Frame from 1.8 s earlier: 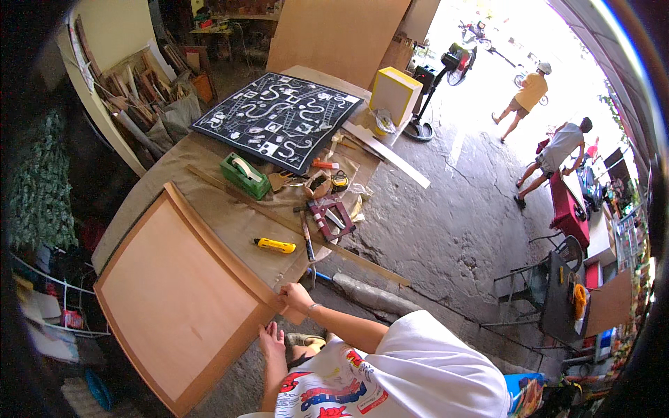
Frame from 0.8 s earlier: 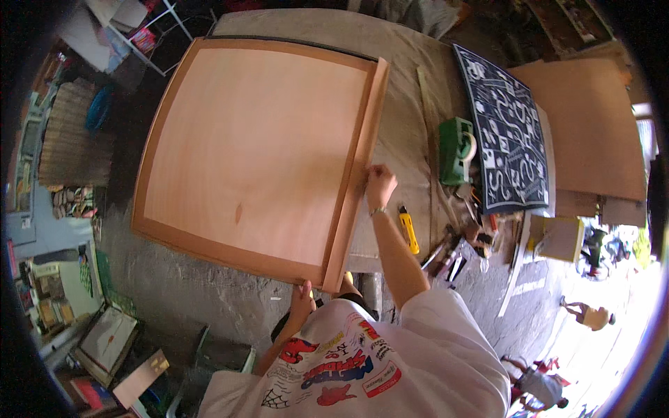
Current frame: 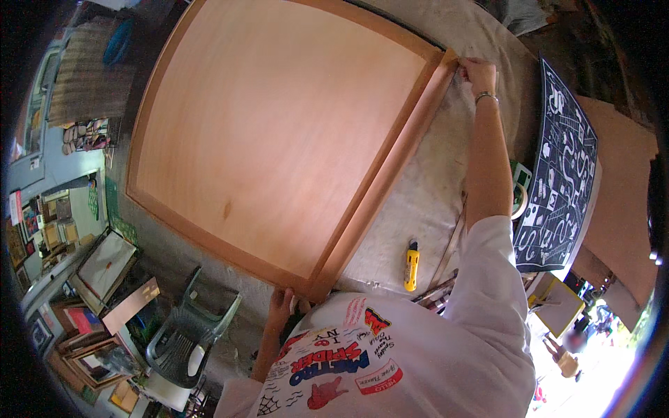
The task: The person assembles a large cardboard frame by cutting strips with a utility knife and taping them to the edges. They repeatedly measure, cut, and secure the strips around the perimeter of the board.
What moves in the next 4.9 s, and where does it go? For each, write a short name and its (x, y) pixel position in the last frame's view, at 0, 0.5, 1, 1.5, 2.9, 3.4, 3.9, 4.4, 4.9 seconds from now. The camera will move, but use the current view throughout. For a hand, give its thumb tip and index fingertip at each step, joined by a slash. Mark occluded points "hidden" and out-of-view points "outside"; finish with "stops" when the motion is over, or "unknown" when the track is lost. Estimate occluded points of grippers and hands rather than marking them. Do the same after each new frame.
large square frame with tan backing board: (287, 131) (287, 131) (287, 131) (287, 131) (287, 131) (287, 131) (287, 131) (246, 139) (227, 151)
roll of brown tape: (302, 308) (302, 308) (302, 308) hidden hidden (296, 289) (287, 206) (244, 232) (185, 269)
yellow utility knife: (412, 266) (412, 266) (412, 266) (414, 253) (350, 315) (409, 304) (467, 141) (387, 28) (402, 115)
left hand: (290, 290)/(290, 280) (292, 286)/(293, 276) (303, 277)/(301, 265) (319, 286)/(301, 274) (315, 288)/(305, 274) (287, 310)/(272, 290) (260, 261)/(251, 262) (229, 275)/(233, 274) (168, 284)/(177, 288)
right hand: (456, 57)/(458, 62) (448, 72)/(454, 79) (343, 262)/(349, 264) (420, 247)/(433, 233) (363, 308)/(357, 293) (408, 290)/(420, 278) (457, 126)/(464, 124) (386, 34)/(391, 29) (394, 121)/(400, 105)

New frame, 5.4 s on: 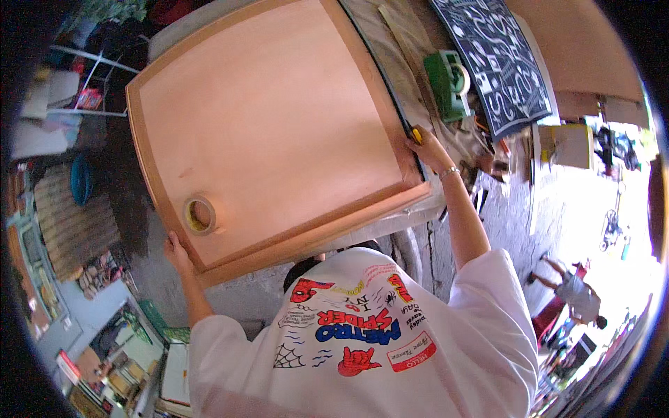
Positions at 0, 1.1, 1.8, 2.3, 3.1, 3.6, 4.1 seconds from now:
large square frame with tan backing board: (270, 131) (266, 155) stops
yellow utility knife: (416, 136) (414, 198) (430, 209) (410, 201) (423, 211) (265, 253) (202, 268)
left hand: (170, 233)/(175, 237) (403, 190)/(397, 186) (409, 190)/(398, 176) (392, 192)/(388, 190) (351, 225)/(345, 214) (201, 264)/(192, 254) (194, 252)/(201, 257)
right hand: (407, 140)/(411, 131) (404, 199)/(407, 201) (422, 216)/(427, 206) (409, 209)/(414, 198) (413, 219)/(422, 203) (267, 264)/(263, 243) (205, 275)/(203, 257)

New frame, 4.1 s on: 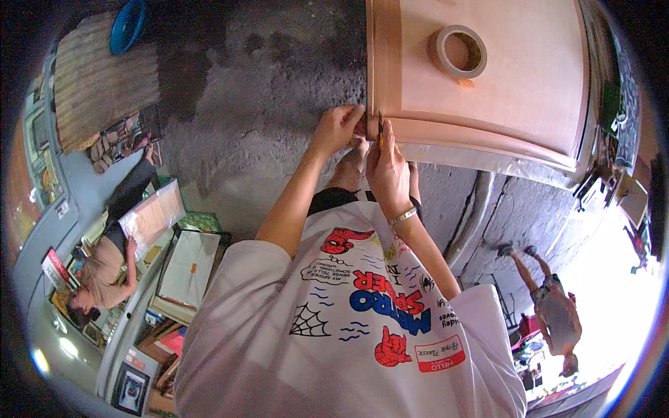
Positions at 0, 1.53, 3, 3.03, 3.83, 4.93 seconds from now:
yellow utility knife: (382, 136) (527, 74) stops
left hand: (365, 110)/(362, 121) (387, 125)/(382, 122) (499, 158)/(500, 150) (499, 159)/(501, 148) (510, 135)/(500, 114) (498, 148)/(502, 116)
right hand: (375, 148)/(392, 121) (388, 163)/(389, 140) (561, 174)/(564, 167) (563, 175)/(565, 167) (501, 156)/(506, 148) (356, 155)/(356, 144)

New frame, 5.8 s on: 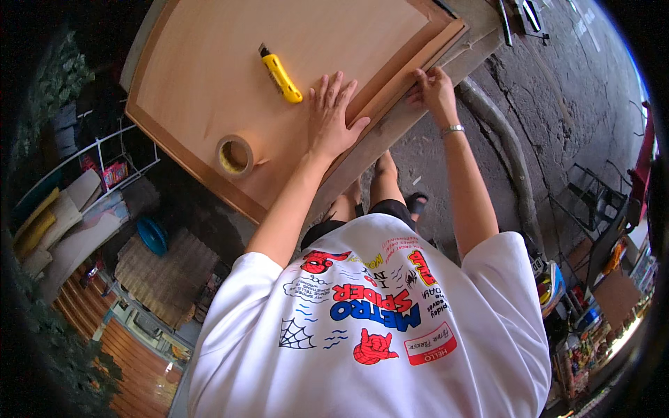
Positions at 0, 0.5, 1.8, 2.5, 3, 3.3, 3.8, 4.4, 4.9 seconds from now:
left hand: (368, 118)/(355, 79) (417, 65)/(407, 23) (347, 142)/(351, 79) (286, 222)/(289, 176) (276, 220)/(248, 211) (279, 213)/(277, 219) (271, 218)/(272, 221) (271, 229)/(272, 231) (272, 226)/(278, 229)
right hand: (417, 67)/(420, 77) (412, 79)/(415, 85) (418, 71)/(416, 76) (427, 64)/(428, 67) (409, 76)/(444, 65) (305, 193)/(318, 160) (408, 63)/(463, 47) (446, 28)/(484, 13) (443, 30)/(476, 10)

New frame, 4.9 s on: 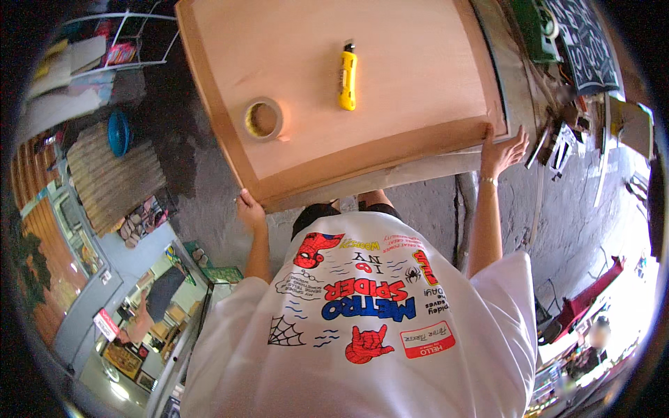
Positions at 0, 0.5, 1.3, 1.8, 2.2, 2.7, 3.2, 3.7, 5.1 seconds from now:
large square frame with tan backing board: (340, 73) (340, 73) (340, 73) (340, 73) (340, 73) (339, 42) (318, 59) (329, 57) (329, 57)
roll of brown tape: (264, 118) (264, 118) (264, 118) (264, 118) (264, 118) (266, 118) (235, 140) (251, 136) (505, 219)
yellow utility knife: (348, 77) (348, 77) (348, 77) (348, 77) (348, 77) (348, 80) (320, 107) (326, 115) (326, 115)
left hand: (245, 190)/(247, 195) (250, 194)/(258, 192) (260, 183)/(264, 190) (256, 183)/(261, 186) (248, 186)/(252, 191) (240, 176)/(235, 177) (219, 174)/(211, 172) (269, 147)/(264, 143) outside
right hand: (487, 124)/(523, 128) (310, 197)/(301, 175) (298, 199)/(286, 179) (460, 141)/(475, 125) (478, 124)/(490, 108) (492, 96)/(505, 90) (470, 119)/(480, 120) (415, 142)/(417, 124) (476, 230)/(483, 231)

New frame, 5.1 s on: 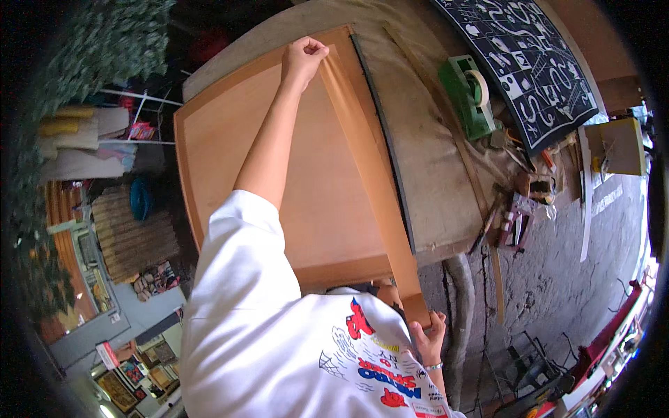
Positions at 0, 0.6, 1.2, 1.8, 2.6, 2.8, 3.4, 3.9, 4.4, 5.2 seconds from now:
roll of brown tape: (418, 317) (413, 250) (411, 254) (405, 250) (406, 306) (405, 304) (407, 300) (403, 290) (405, 285) hidden
left hand: (327, 48)/(322, 51) (349, 25)/(341, 28) (349, 28)/(336, 25) (349, 32)/(356, 26) (352, 39)/(350, 24) (354, 47)/(351, 26) unknown
right hand: (408, 323)/(421, 322) (405, 267)/(417, 271) (403, 268)/(414, 276) (394, 262)/(407, 268) (400, 310)/(412, 323) (399, 307)/(409, 320) (400, 301)/(410, 315) (401, 293)/(407, 300) (414, 260)/(419, 260) (395, 186)/(401, 188)

